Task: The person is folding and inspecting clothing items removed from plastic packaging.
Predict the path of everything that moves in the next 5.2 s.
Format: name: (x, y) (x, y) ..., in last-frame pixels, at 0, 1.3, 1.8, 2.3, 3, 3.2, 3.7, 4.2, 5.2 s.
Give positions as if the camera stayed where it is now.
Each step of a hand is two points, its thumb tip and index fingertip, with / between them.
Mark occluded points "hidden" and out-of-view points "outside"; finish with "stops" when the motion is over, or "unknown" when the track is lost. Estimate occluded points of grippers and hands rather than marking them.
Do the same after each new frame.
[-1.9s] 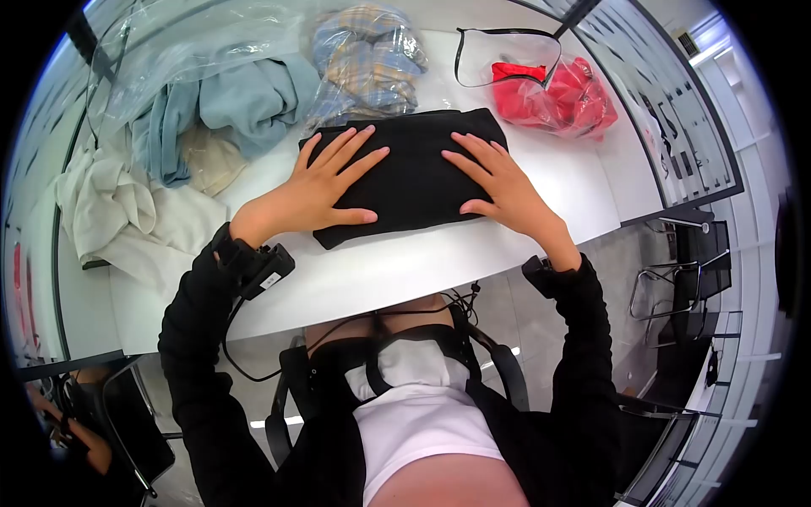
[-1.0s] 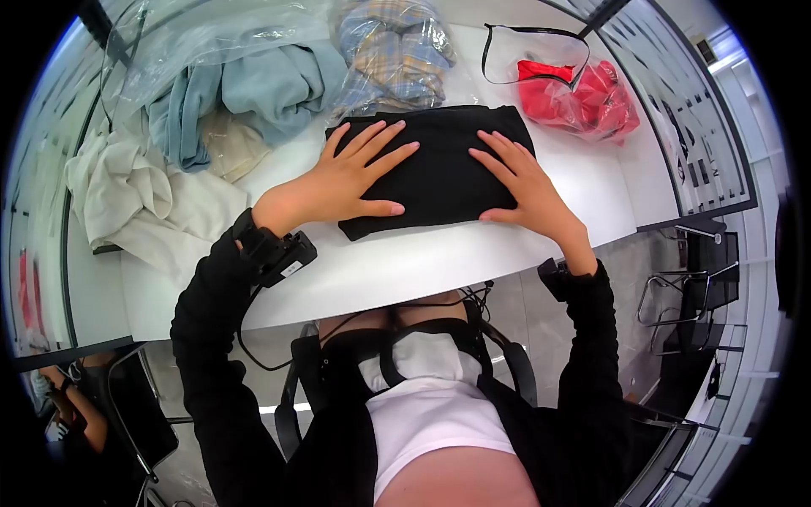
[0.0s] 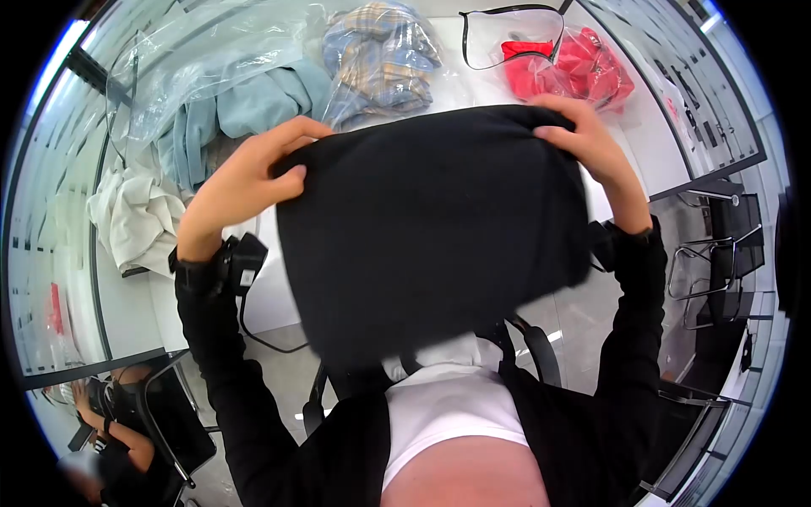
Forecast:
black folded garment: (433, 228) (424, 197) (426, 195) (422, 201) (422, 210) (425, 211) (362, 200) (381, 181) (400, 167)
left hand: (298, 177)/(329, 140) (353, 287)/(352, 264) (364, 294)/(366, 267) (331, 224)/(347, 146) (356, 206)/(344, 175) (366, 200)/(347, 164) (325, 131)/(326, 106) (341, 90)/(348, 61) (376, 175)/(370, 157)
right hand: (539, 134)/(525, 115) (519, 241)/(517, 236) (537, 236)/(539, 221) (501, 226)/(491, 171) (493, 201)/(495, 163) (489, 198)/(496, 157) (490, 256)/(493, 253) (410, 169)/(391, 146) (434, 170)/(422, 145)

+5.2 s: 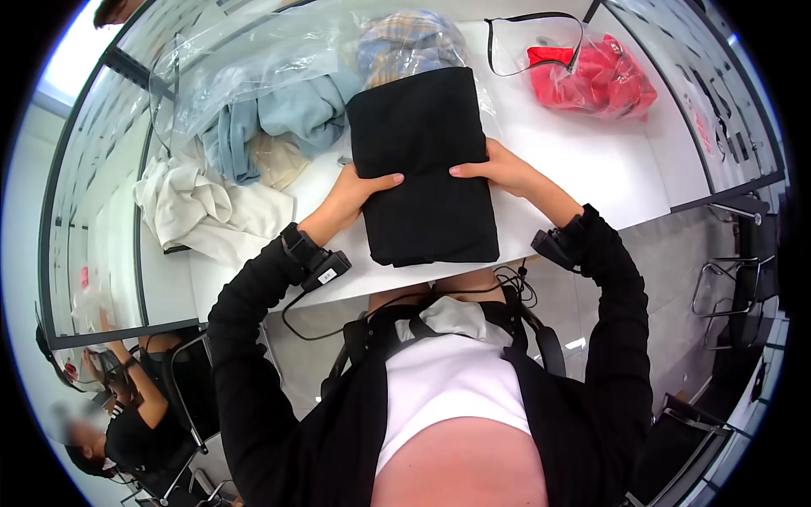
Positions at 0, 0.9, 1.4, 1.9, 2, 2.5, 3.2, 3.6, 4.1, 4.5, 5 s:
black folded garment: (423, 169) (422, 173) (432, 195) (440, 211) (440, 209) (445, 201) (442, 200) (443, 196) (440, 202) (435, 200) (431, 201)
left hand: (400, 175)/(398, 157) (414, 183)/(399, 160) (378, 186)/(380, 176) (368, 231)/(385, 172) (379, 249)/(387, 167) (404, 239)/(422, 224) (460, 248)/(466, 180) (459, 251)/(467, 180) (420, 246)/(470, 199) (412, 246)/(464, 200) (407, 239)/(463, 214)
right hand: (453, 172)/(445, 148) (445, 175)/(442, 143) (474, 181)/(457, 169) (498, 199)/(463, 180) (490, 201)/(464, 185) (485, 194)/(482, 200) (465, 220)/(460, 157) (467, 216)/(461, 157) (490, 191)/(470, 157) (486, 183)/(460, 155) (495, 172)/(463, 153)

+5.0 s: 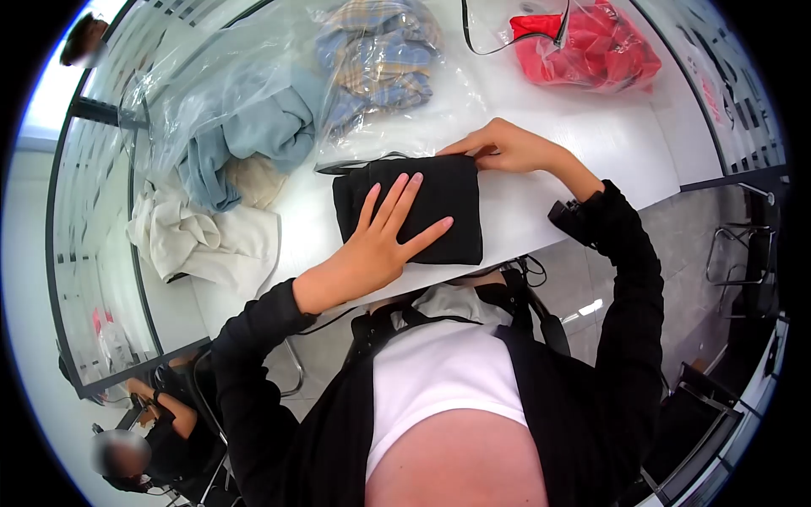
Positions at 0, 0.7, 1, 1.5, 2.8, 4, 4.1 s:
black folded garment: (411, 209) (408, 216) (409, 218) (412, 213) (445, 256) (394, 211) (387, 215)
left hand: (390, 250)/(445, 222) (417, 247)/(416, 186) (395, 246)/(400, 185) (382, 227)/(387, 187) (418, 215)/(414, 194) (377, 184)/(368, 151) (357, 164)/(356, 148)
right hand: (479, 167)/(441, 152) (428, 237)/(405, 177) (447, 231)/(424, 171) (458, 198)/(438, 165) (475, 213)/(492, 178) (424, 182)/(407, 135) (414, 191)/(409, 110)

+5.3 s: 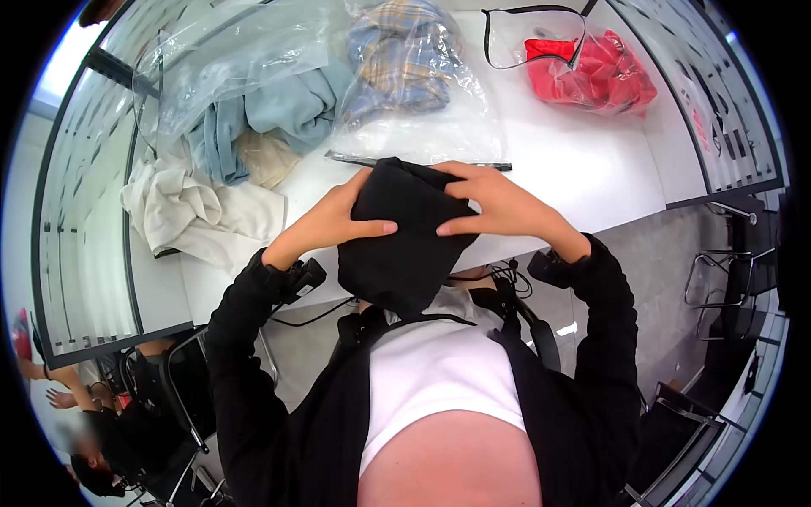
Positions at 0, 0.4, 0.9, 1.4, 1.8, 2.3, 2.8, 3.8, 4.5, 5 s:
black folded garment: (405, 234) (405, 196) (426, 238) (425, 236) (427, 238) (356, 128) hidden hidden hidden hidden
red garment: (590, 75) (590, 75) (590, 75) (590, 75) (590, 75) (590, 75) (590, 75) (590, 75) (583, 76) (572, 83)
clear zip bag for the red garment: (574, 63) (574, 63) (574, 63) (574, 63) (574, 63) (574, 63) (574, 63) (578, 60) (564, 69) (556, 80)
left hand: (394, 230)/(388, 174) (379, 236)/(375, 170) (400, 233)/(409, 199) (420, 214)/(414, 198) (420, 233)/(425, 199) (274, 111)/(292, 87) (238, 51)/(258, 36) (336, 84)/(346, 85) (376, 118)/(384, 123) (383, 142)/(390, 146)
right hand: (445, 234)/(455, 203) (446, 182)/(468, 169) (455, 204)/(439, 159) (442, 191)/(441, 170) (444, 191)/(440, 169) (493, 179)/(484, 172) (578, 82)/(584, 72) (555, 60)/(572, 60) (567, 86)/(566, 87) (546, 105)/(543, 96)

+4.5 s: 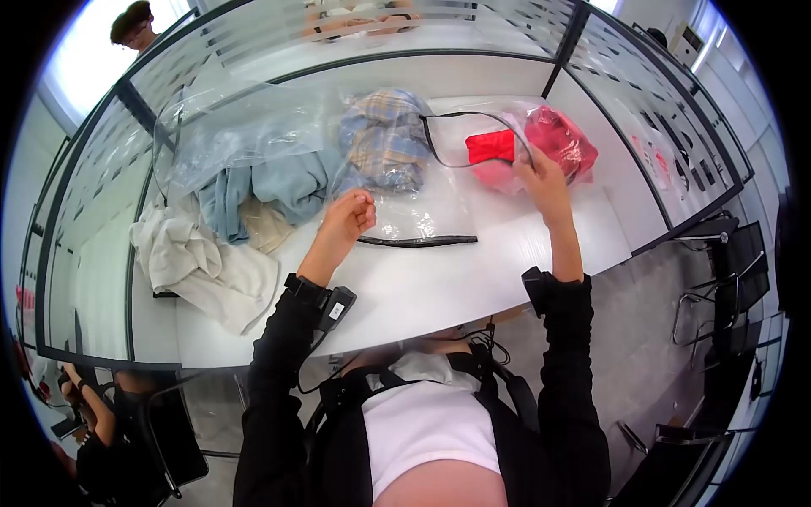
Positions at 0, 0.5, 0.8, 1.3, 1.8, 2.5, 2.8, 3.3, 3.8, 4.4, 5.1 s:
red garment: (535, 150) (528, 157) (529, 158) (526, 160) (527, 160) (456, 187) (432, 228) (438, 232) stops
clear zip bag for the red garment: (517, 146) (513, 156) (514, 158) (510, 158) (511, 158) (431, 193) (412, 237) (425, 238) stops
left hand: (361, 197)/(368, 202) (366, 218)/(372, 222) (364, 217)/(371, 221) (363, 220)/(370, 223) (369, 222)/(375, 227) (358, 223)/(367, 227) (306, 207)/(314, 225) (366, 237)/(368, 222) (367, 251)/(363, 234) (372, 248)/(362, 232) (371, 235)/(375, 229)
right hand: (518, 161)/(518, 162) (503, 180)/(502, 173) (504, 182)/(503, 182) (505, 186)/(504, 186) (507, 187)/(505, 179) (458, 234)/(439, 200) (424, 327)/(416, 310) (492, 175)/(489, 181) (498, 184)/(496, 201) stops

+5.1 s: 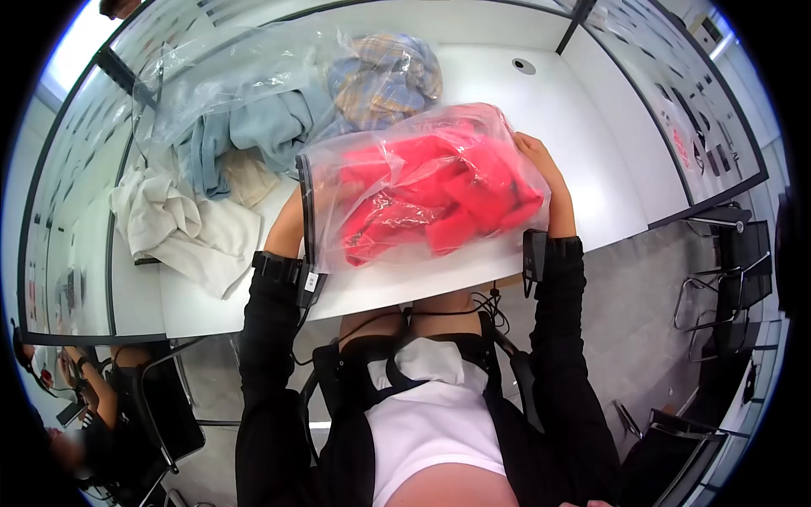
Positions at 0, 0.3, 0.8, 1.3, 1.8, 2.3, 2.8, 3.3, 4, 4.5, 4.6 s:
red garment: (444, 184) (441, 187) (443, 186) (442, 184) (443, 184) (440, 183) (441, 184) (440, 184) (439, 184) (405, 186) (377, 175)
clear zip bag for the red garment: (423, 189) (424, 192) (421, 192) (421, 193) (427, 190) (428, 187) (429, 191) (427, 191) (428, 192) (468, 181) (530, 148)
left hand: (361, 183)/(367, 177) (357, 185)/(359, 178) (352, 176)/(359, 181) (356, 175)/(359, 180) (353, 177)/(359, 181) (354, 177)/(359, 179) (352, 180)/(357, 180) (353, 179)/(360, 178) (366, 186)/(364, 170) (306, 183)/(298, 165) (267, 157)/(261, 153)
right hand: (508, 133)/(509, 152) (509, 134)/(507, 150) (508, 132)/(507, 150) (510, 131)/(506, 150) (508, 133)/(506, 151) (508, 133)/(509, 152) (509, 132)/(507, 149) (509, 132)/(508, 152) (510, 132)/(507, 147) (567, 120)/(560, 122) (615, 124)/(608, 126)

